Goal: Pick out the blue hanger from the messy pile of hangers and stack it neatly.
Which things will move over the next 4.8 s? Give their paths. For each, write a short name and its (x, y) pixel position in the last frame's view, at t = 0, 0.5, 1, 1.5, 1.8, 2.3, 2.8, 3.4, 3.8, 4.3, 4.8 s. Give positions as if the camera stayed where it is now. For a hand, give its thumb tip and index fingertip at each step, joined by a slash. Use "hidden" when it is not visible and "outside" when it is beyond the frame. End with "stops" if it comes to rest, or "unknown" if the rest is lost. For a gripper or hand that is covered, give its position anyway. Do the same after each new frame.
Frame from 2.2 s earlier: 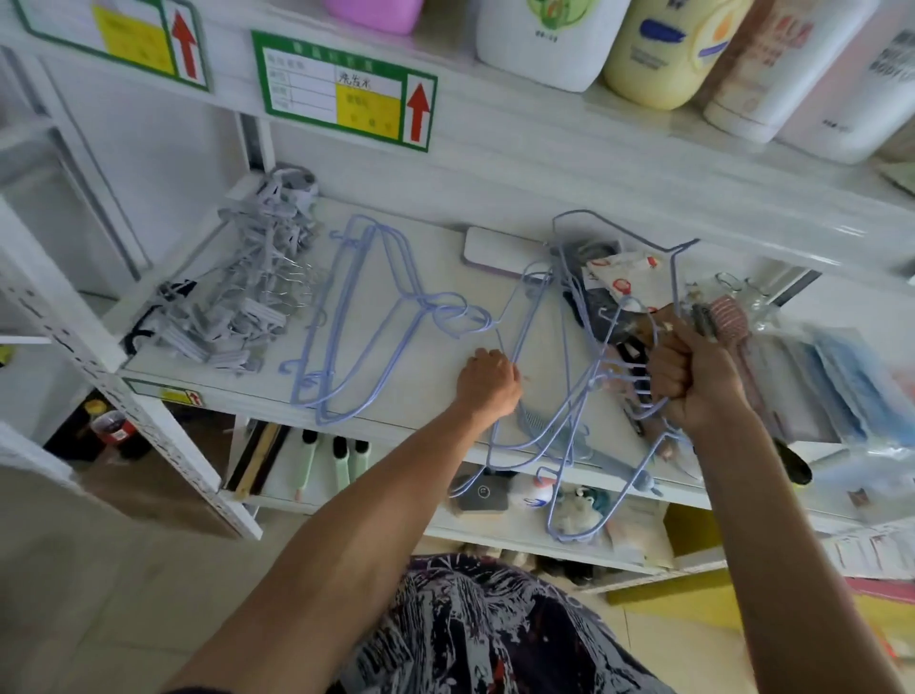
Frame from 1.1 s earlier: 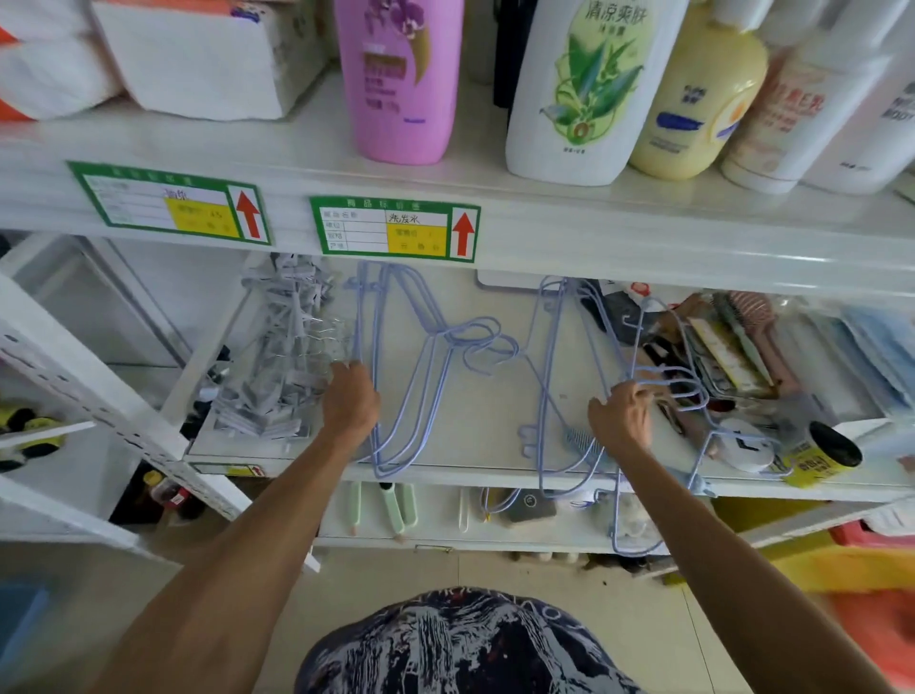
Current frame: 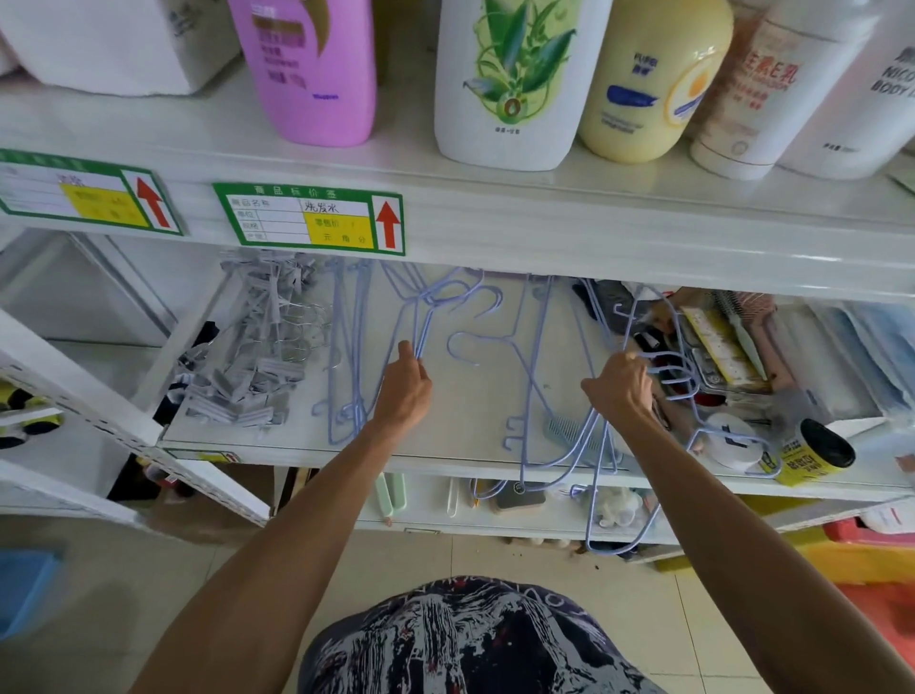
stack of blue hangers: (380, 343) (386, 338) (392, 331) (398, 328) (395, 333) (392, 329) (397, 334) (407, 346) (414, 345) stops
tangled bunch of blue hangers: (598, 401) (597, 396) (599, 394) (599, 391) (596, 394) (605, 393) (659, 403) (722, 418) (643, 400) (633, 384) (653, 394)
left hand: (415, 359)/(410, 358) (422, 358)/(416, 360) (430, 347)/(427, 353) (433, 349)/(431, 355) (431, 352)/(430, 359) (431, 352)/(429, 359) (434, 366)/(432, 372) (451, 390)/(447, 380) (454, 382)/(439, 372) (567, 358)/(584, 381) (637, 371)/(644, 405)
right hand: (589, 388)/(620, 375) (598, 391)/(629, 365) (606, 384)/(607, 408) (591, 380)/(601, 384) (595, 391)/(609, 385) (606, 373)/(623, 372) (698, 369)/(697, 385) (767, 368)/(762, 388) (684, 332)/(678, 351) (655, 295)/(649, 323) (657, 302)/(666, 331)

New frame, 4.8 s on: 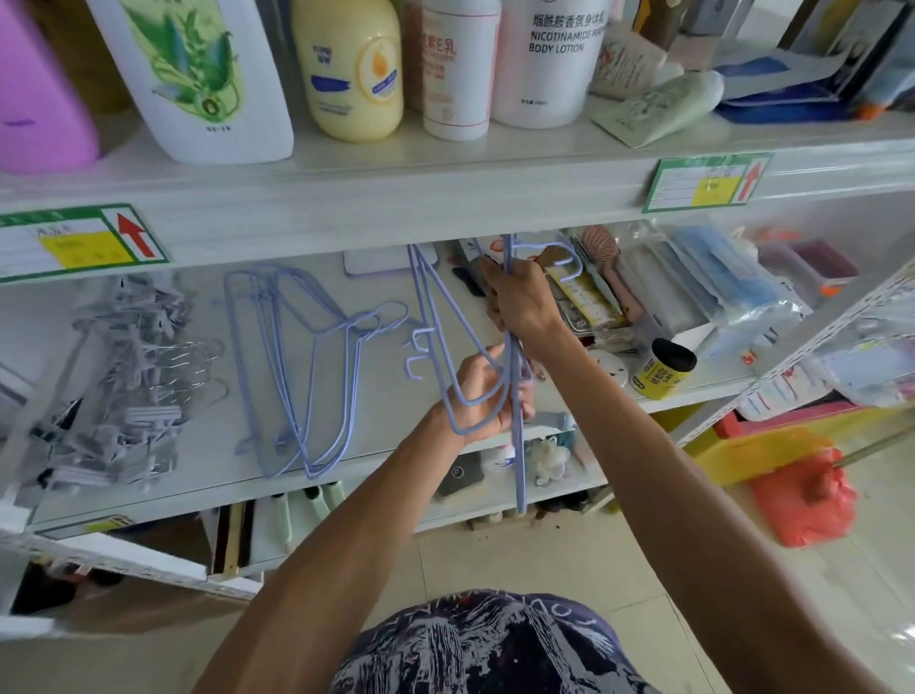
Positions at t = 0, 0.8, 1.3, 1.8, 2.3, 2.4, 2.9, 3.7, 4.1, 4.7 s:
tangled bunch of blue hangers: (486, 343) (499, 341) (501, 343) (498, 340) (499, 339) (498, 338) (501, 343) (508, 350) (505, 350) (509, 336)
left hand: (498, 331)/(507, 359) (460, 334)/(467, 339) (476, 343)/(478, 358) (477, 329)/(464, 348) (472, 345)/(457, 332) (479, 345)/(458, 332) (470, 312)/(464, 312) (481, 330)/(484, 327) (470, 327)/(474, 345) (488, 352)/(482, 368)
right hand: (490, 265)/(497, 287) (526, 293)/(516, 317) (537, 320)/(530, 332) (522, 323)/(530, 333) (527, 311)/(536, 321) (505, 323)/(531, 333) (511, 361)/(516, 353) (547, 344)/(557, 361) (538, 365)/(543, 382) (552, 347)/(547, 364)

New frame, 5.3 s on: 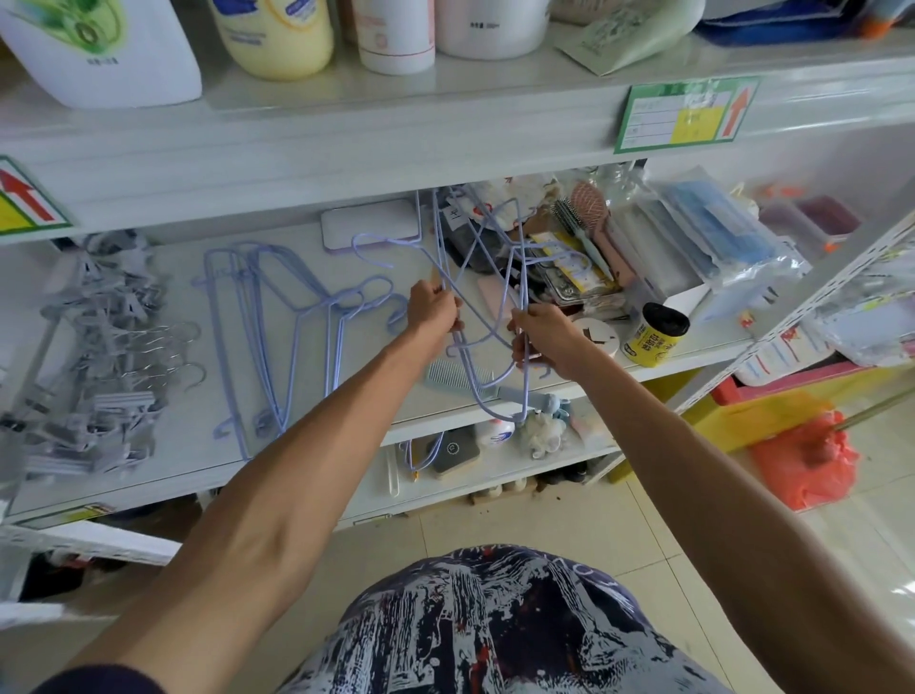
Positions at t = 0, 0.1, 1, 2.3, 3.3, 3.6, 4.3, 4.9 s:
tangled bunch of blue hangers: (489, 303) (492, 303) (491, 309) (495, 309) (479, 324) (478, 326) (479, 339) (486, 350)
blue wire hanger: (450, 272) (453, 268) (442, 259) (421, 245) (413, 254) (430, 256) stops
left hand: (443, 298)/(453, 300) (442, 298)/(454, 293) (415, 293)/(425, 291) (397, 267)/(406, 261) (392, 289)/(386, 286) (413, 285)/(409, 274) (421, 280)/(411, 259) (416, 278)/(408, 257)
right hand: (516, 313)/(512, 331) (517, 314)/(513, 332) (499, 312)/(520, 317) (501, 315)/(512, 327) (489, 331)/(505, 337) (504, 332)/(510, 343) (506, 342)/(514, 315) (523, 334)/(531, 321)

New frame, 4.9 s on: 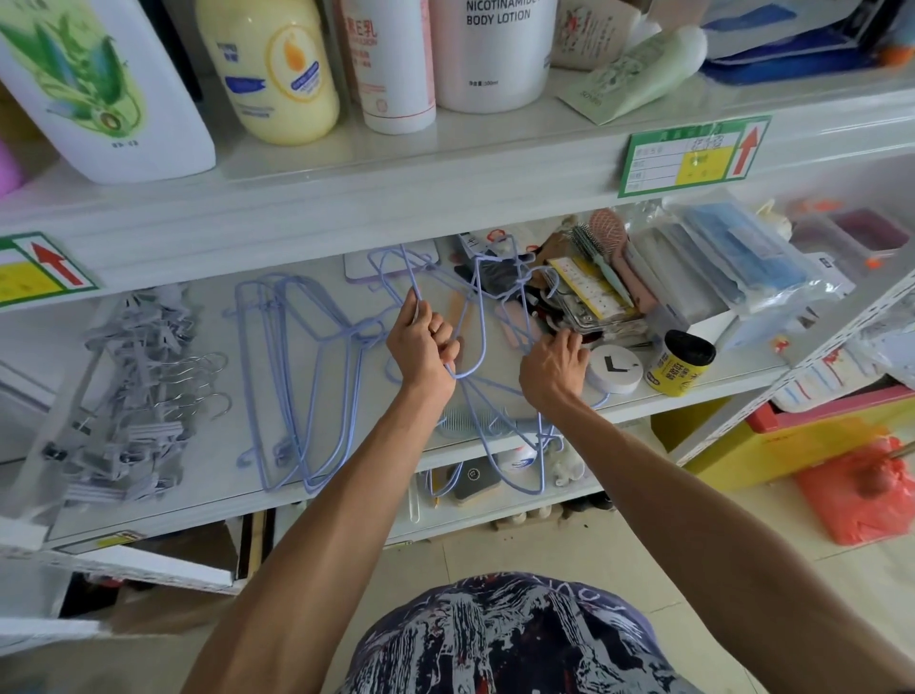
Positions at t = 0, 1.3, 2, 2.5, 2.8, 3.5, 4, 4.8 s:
tangled bunch of blue hangers: (503, 379) (495, 345) (469, 350) (477, 348) (473, 352) (475, 349) (472, 353) (472, 340)
blue wire hanger: (443, 283) (379, 270) (337, 273) (270, 317) (270, 351) (273, 365) (277, 366) (280, 359)
light blue hairbrush: (500, 426) (522, 435) (548, 479) (546, 476) (546, 475) (547, 478) (549, 478) (542, 465)
left hand: (430, 311)/(423, 290) (371, 300)/(367, 300) (328, 309)/(325, 298) (245, 362)/(245, 347) (241, 395)/(243, 381) (270, 406)/(245, 405) (276, 394)/(238, 389) (550, 467)/(551, 489)
right hand: (540, 363)/(549, 349) (526, 334)/(535, 345) (510, 350)/(515, 361) (508, 347)/(517, 361) (507, 348)/(518, 362) (504, 349)/(515, 363) (505, 351)/(515, 363) (502, 342)/(512, 353)

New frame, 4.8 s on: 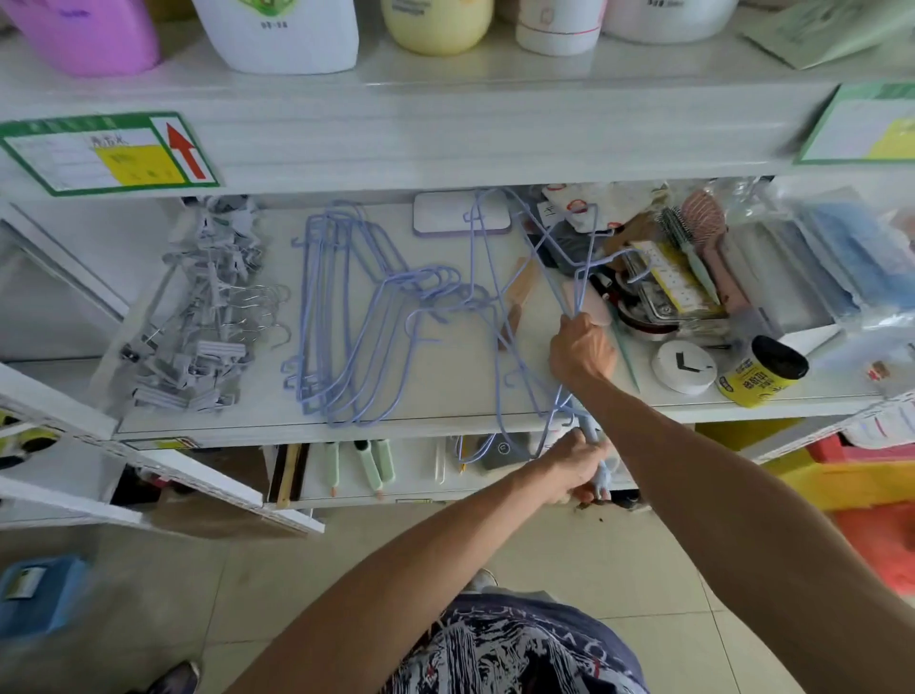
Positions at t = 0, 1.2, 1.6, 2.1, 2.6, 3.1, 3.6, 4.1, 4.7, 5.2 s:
tangled bunch of blue hangers: (538, 312) (545, 302) (542, 286) (528, 260) (475, 243) (493, 268) (526, 276) (516, 281) (437, 287) (416, 278)
blue wire hanger: hidden hidden hidden hidden (426, 261) (370, 255) (310, 271) (329, 295) (317, 301) hidden
light blue hairbrush: (595, 451) (564, 357) stops
left hand: (601, 455)/(601, 476) (412, 363)/(405, 360) (412, 359)/(377, 339) (448, 301)/(455, 306) (461, 345)/(465, 313) (390, 341)/(393, 304) (345, 343)/(338, 336) (326, 364)/(301, 367) (335, 312)/(341, 343) (373, 283)/(389, 292)
right hand: (570, 319)/(577, 333) (569, 280)/(575, 300) (574, 268)/(578, 284) (568, 238)/(564, 257) (500, 190)/(489, 240) (535, 264)/(532, 268) (575, 268)/(577, 275) (564, 292)/(564, 302) (474, 292)/(475, 305) (465, 290)/(441, 308)

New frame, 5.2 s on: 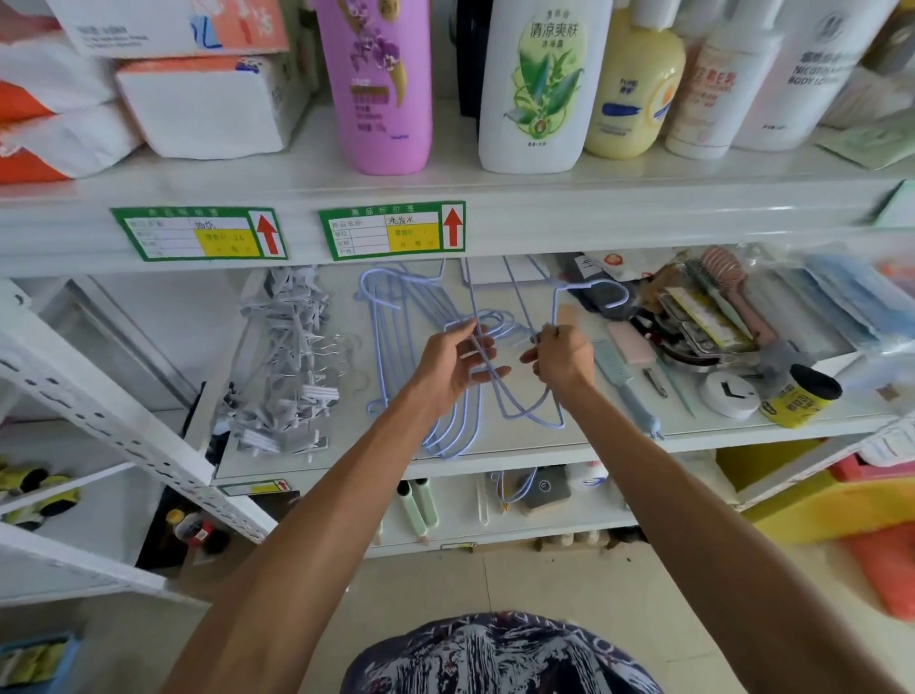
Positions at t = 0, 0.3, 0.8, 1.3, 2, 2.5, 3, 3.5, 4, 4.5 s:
tangled bunch of blue hangers: (512, 322) (527, 318) (527, 322) (532, 327) (522, 344) (521, 357) (528, 361) (492, 348) (425, 352) (435, 356)
left hand: (478, 327)/(489, 335) (489, 319)/(504, 325) (465, 324)/(479, 326) (483, 326)/(500, 323) (495, 342)/(513, 348) (506, 351)/(511, 350) (506, 379)/(503, 363) (458, 381)/(464, 370) (389, 378)/(381, 374) (430, 361)/(384, 362)
right hand: (553, 332)/(533, 348) (558, 330)/(547, 341) (583, 333)/(568, 347) (569, 332)/(557, 351) (514, 377)/(502, 382) (570, 308)/(539, 351) (558, 341)/(547, 349) (520, 348)/(517, 346) (440, 383)/(451, 375) (445, 356)/(492, 363)

